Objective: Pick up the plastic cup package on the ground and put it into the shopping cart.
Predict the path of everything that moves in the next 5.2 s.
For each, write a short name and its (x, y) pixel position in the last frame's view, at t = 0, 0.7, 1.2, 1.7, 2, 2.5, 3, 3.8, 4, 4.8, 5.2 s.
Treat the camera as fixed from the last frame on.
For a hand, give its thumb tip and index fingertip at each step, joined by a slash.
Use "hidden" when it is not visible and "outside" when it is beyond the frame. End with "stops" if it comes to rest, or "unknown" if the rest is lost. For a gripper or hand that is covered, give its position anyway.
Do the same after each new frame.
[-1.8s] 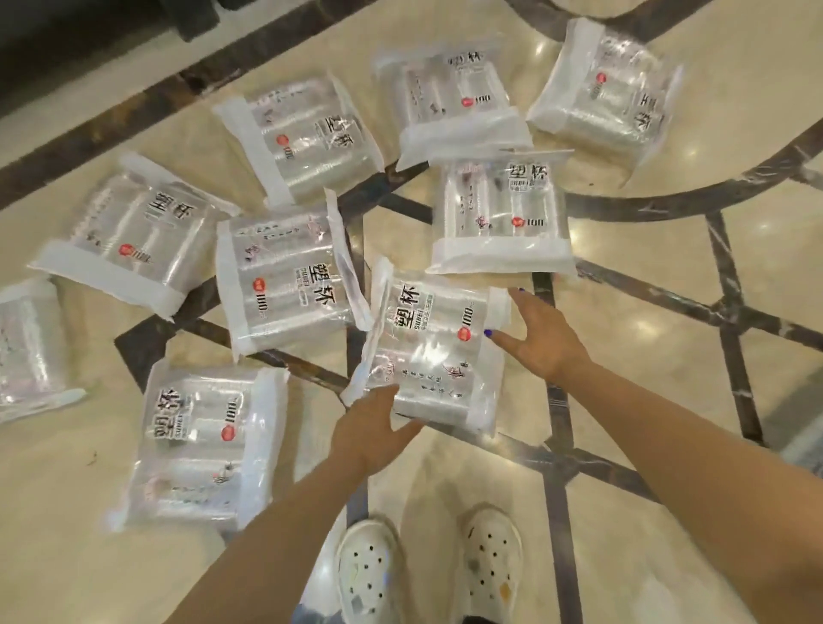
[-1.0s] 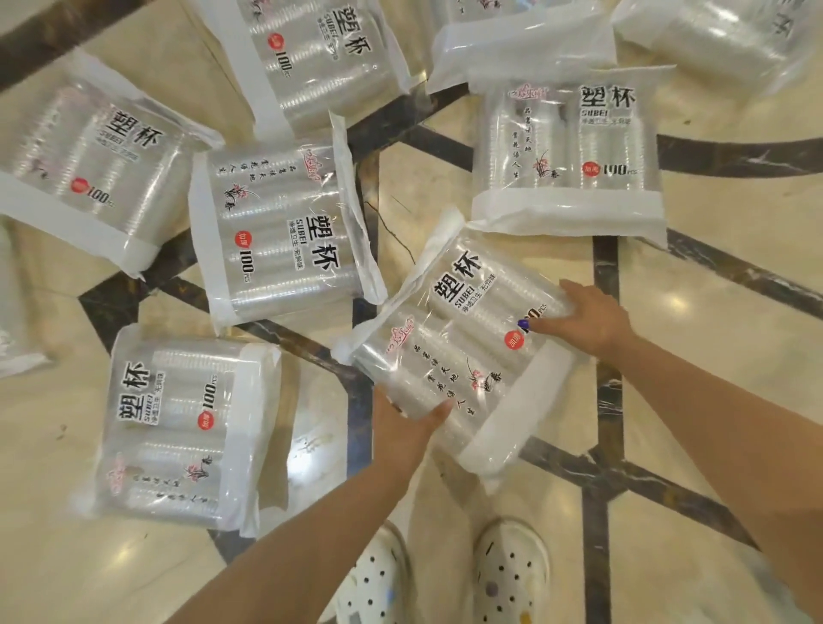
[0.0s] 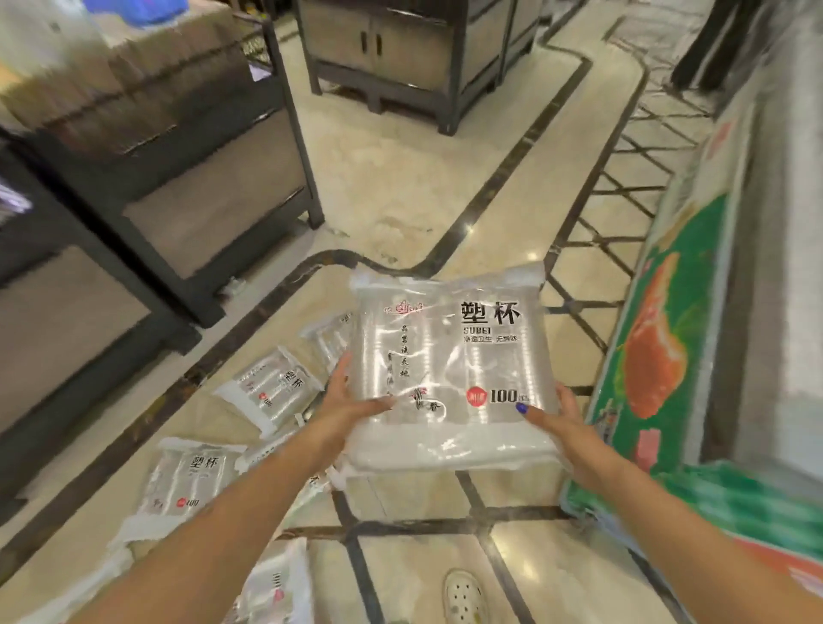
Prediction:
clear plastic cup package: (447, 371) hidden hidden hidden hidden hidden hidden outside outside hidden hidden
left hand: (399, 405)/(357, 345) outside unknown

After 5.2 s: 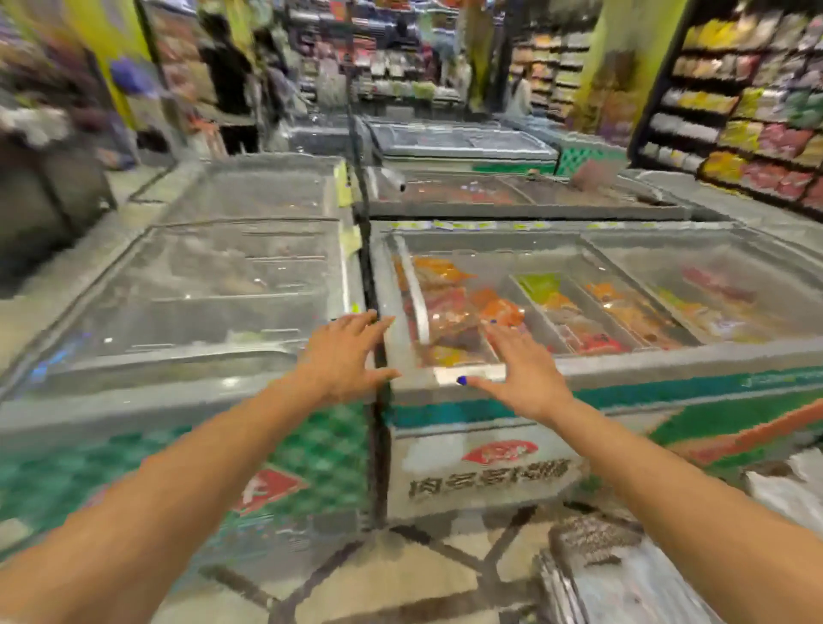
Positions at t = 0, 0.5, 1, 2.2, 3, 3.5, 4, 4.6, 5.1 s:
left hand: (401, 371)/(389, 317) outside outside outside outside outside outside outside outside
right hand: (460, 376)/(483, 323) outside outside outside outside outside outside outside outside

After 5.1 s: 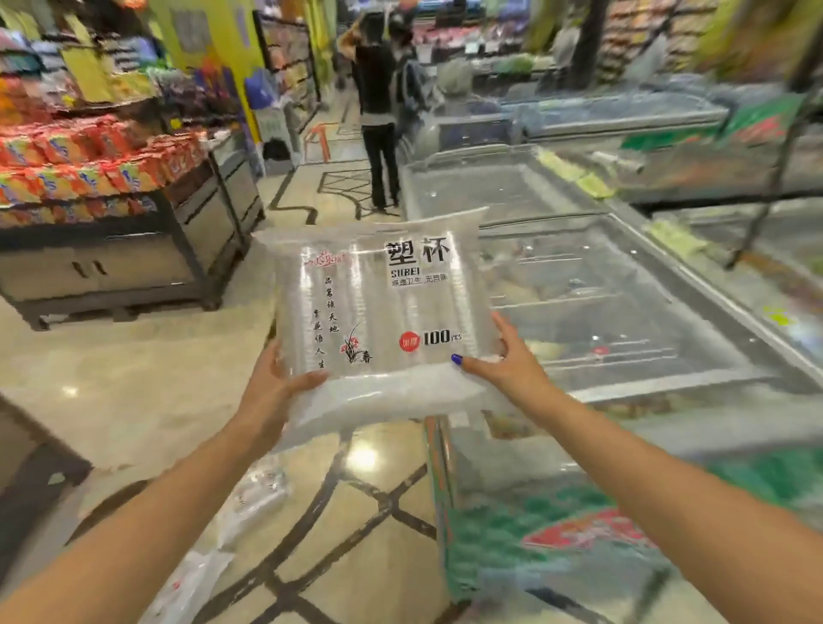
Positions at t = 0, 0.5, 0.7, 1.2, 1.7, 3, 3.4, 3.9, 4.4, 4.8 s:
clear plastic cup package: (383, 322) outside outside outside outside outside outside outside stops
left hand: (337, 381)/(304, 337) outside outside outside outside outside outside outside outside outside
right hand: (448, 356)/(483, 310) outside outside outside outside outside outside outside outside outside

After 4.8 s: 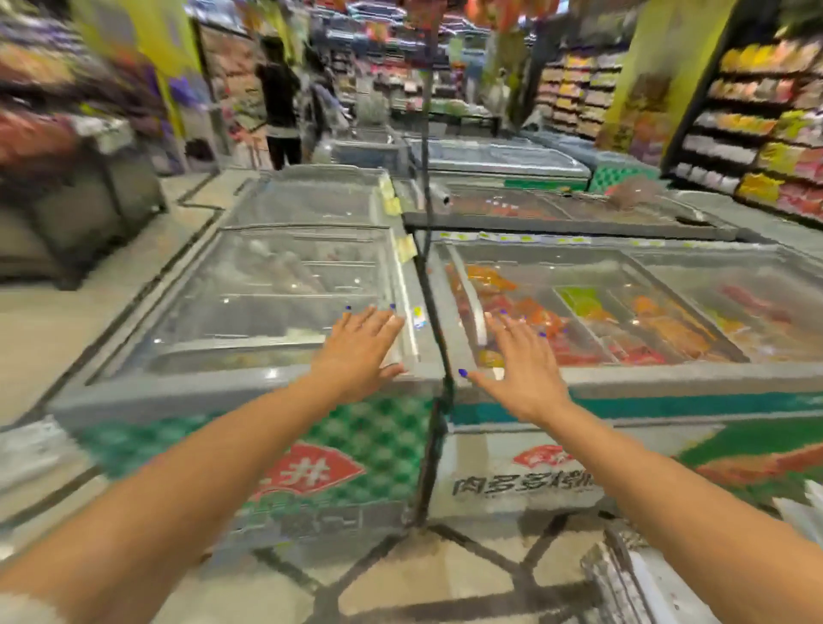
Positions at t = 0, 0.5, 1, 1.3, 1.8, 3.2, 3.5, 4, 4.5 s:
clear plastic cup package: hidden hidden (6, 452) (6, 452) (6, 452) (1, 439) (28, 455) (22, 443) outside
left hand: (407, 363)/(402, 310) outside outside outside outside outside outside outside outside
right hand: (462, 366)/(490, 313) outside outside outside outside (0, 439)/(32, 421) (31, 454)/(68, 435) (21, 448)/(46, 432) outside

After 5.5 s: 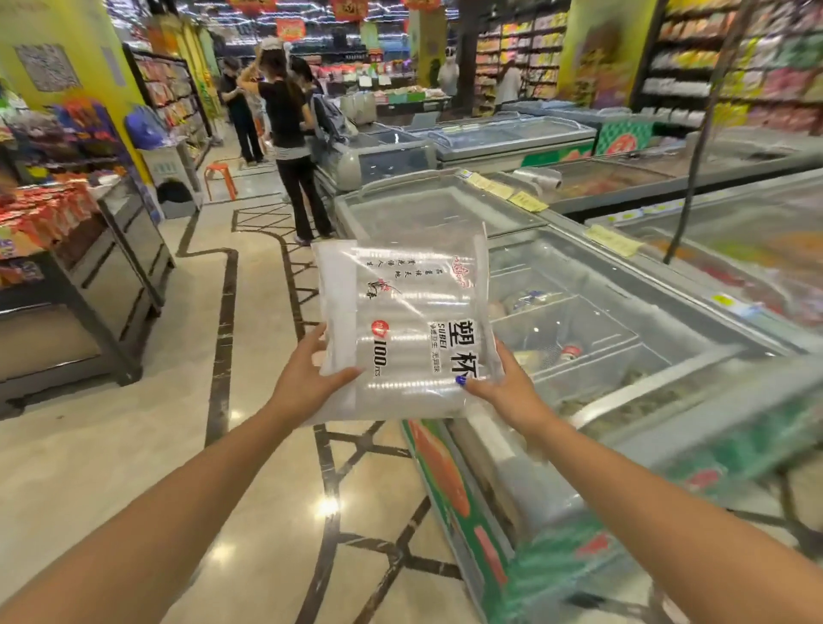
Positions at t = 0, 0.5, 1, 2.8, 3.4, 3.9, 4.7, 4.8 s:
clear plastic cup package: (405, 328) outside outside outside outside outside outside outside
left hand: (362, 368)/(330, 323) outside/(773, 338) outside outside outside outside outside outside
right hand: (456, 381)/(476, 334) outside outside outside outside outside outside outside

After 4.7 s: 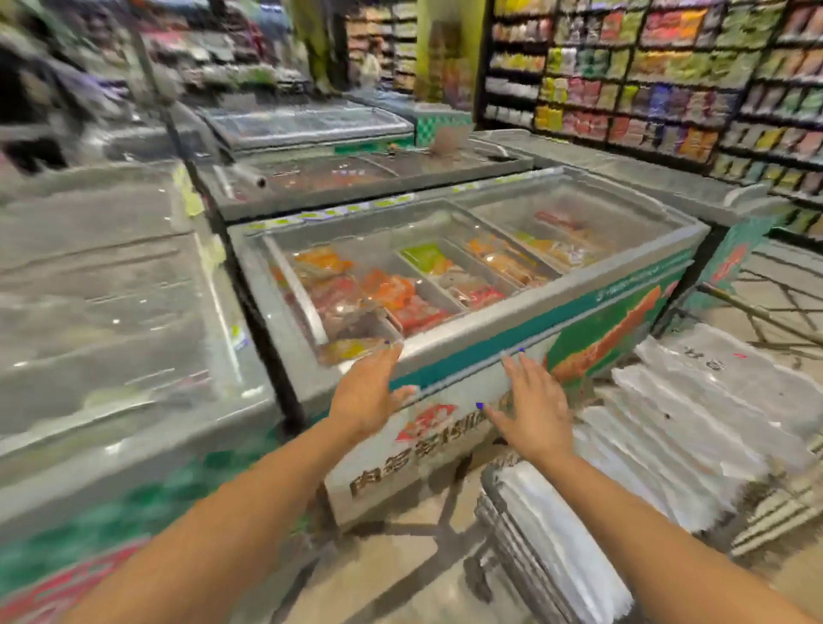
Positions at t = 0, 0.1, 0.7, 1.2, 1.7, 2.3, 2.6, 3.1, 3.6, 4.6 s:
left hand: (416, 385)/(401, 342) (325, 395)/(305, 344) unknown
right hand: (483, 399)/(508, 349) (388, 400)/(410, 345) outside unknown

